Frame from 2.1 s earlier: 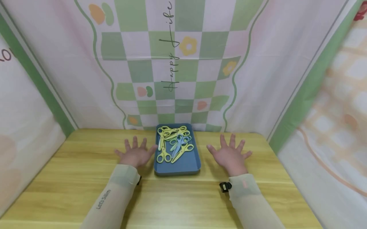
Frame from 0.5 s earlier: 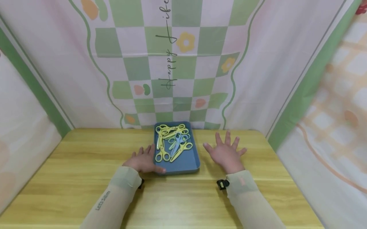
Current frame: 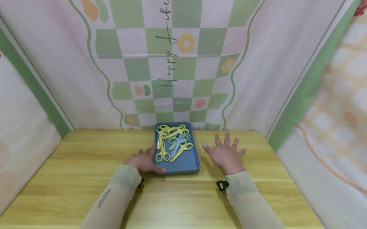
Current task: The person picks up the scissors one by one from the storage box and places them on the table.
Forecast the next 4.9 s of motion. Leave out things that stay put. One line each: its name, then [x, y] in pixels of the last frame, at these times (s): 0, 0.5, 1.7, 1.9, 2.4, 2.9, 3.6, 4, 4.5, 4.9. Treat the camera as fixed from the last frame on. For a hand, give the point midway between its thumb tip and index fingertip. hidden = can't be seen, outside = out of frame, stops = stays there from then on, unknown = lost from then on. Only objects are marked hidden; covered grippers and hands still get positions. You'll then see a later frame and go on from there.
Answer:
blue scissors: [178, 144] [178, 144] [178, 144] [178, 144] [178, 144] [178, 144] [174, 150] [175, 150] [176, 150] [178, 151]
right hand: [218, 139] [217, 139] [208, 134] [204, 131] [191, 127] [184, 140] [183, 146] [185, 147] [189, 148] [189, 147]

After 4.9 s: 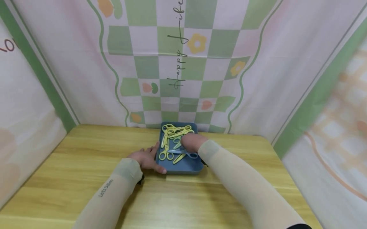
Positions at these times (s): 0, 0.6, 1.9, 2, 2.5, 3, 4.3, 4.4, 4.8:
blue scissors: [183, 151] [184, 152] [183, 153] [184, 153] [184, 152] [184, 149] [190, 143] [191, 143] [195, 142]
right hand: [194, 148] [198, 147] [198, 147] [198, 146] [200, 148] [202, 147] [206, 148] [207, 148] [211, 149]

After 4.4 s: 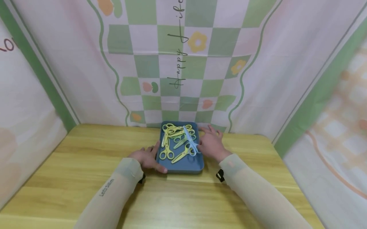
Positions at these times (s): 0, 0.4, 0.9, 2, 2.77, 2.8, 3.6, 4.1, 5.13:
blue scissors: [191, 142] [195, 141] [199, 141] [210, 157] [228, 166] [229, 167] [241, 173] [247, 174] [248, 175]
right hand: [208, 148] [211, 149] [216, 150] [230, 163] [250, 173] [251, 174] [264, 176] [272, 179] [273, 175]

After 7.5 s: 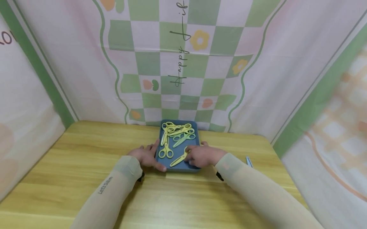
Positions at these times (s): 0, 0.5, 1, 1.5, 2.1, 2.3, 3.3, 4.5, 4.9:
yellow scissors: [182, 157] [182, 153] [183, 156] [184, 156] [184, 156] [184, 156] [185, 157] [184, 151] [188, 148]
right hand: [194, 162] [192, 160] [194, 159] [196, 150] [201, 152] [201, 155] [201, 153] [201, 151] [207, 149]

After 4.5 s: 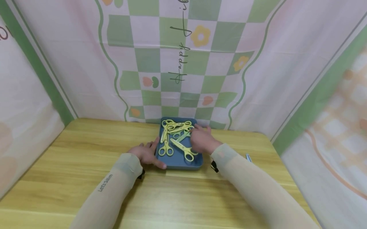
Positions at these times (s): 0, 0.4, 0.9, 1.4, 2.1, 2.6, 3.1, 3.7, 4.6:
yellow scissors: [184, 149] [189, 145] [209, 138] [224, 146] [232, 161] [236, 166] [238, 167] [238, 168] [239, 163]
right hand: [202, 148] [208, 147] [227, 142] [241, 146] [248, 161] [254, 170] [244, 165] [245, 170] [232, 159]

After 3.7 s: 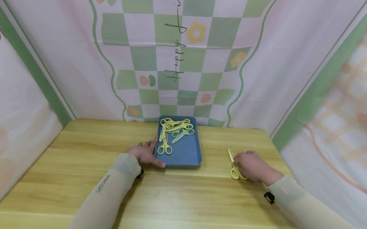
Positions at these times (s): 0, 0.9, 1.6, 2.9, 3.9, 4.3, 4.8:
yellow scissors: [165, 144] [165, 144] [165, 144] [166, 145] [169, 145] stops
right hand: [244, 167] [231, 157] [191, 142] [175, 152] [183, 157] stops

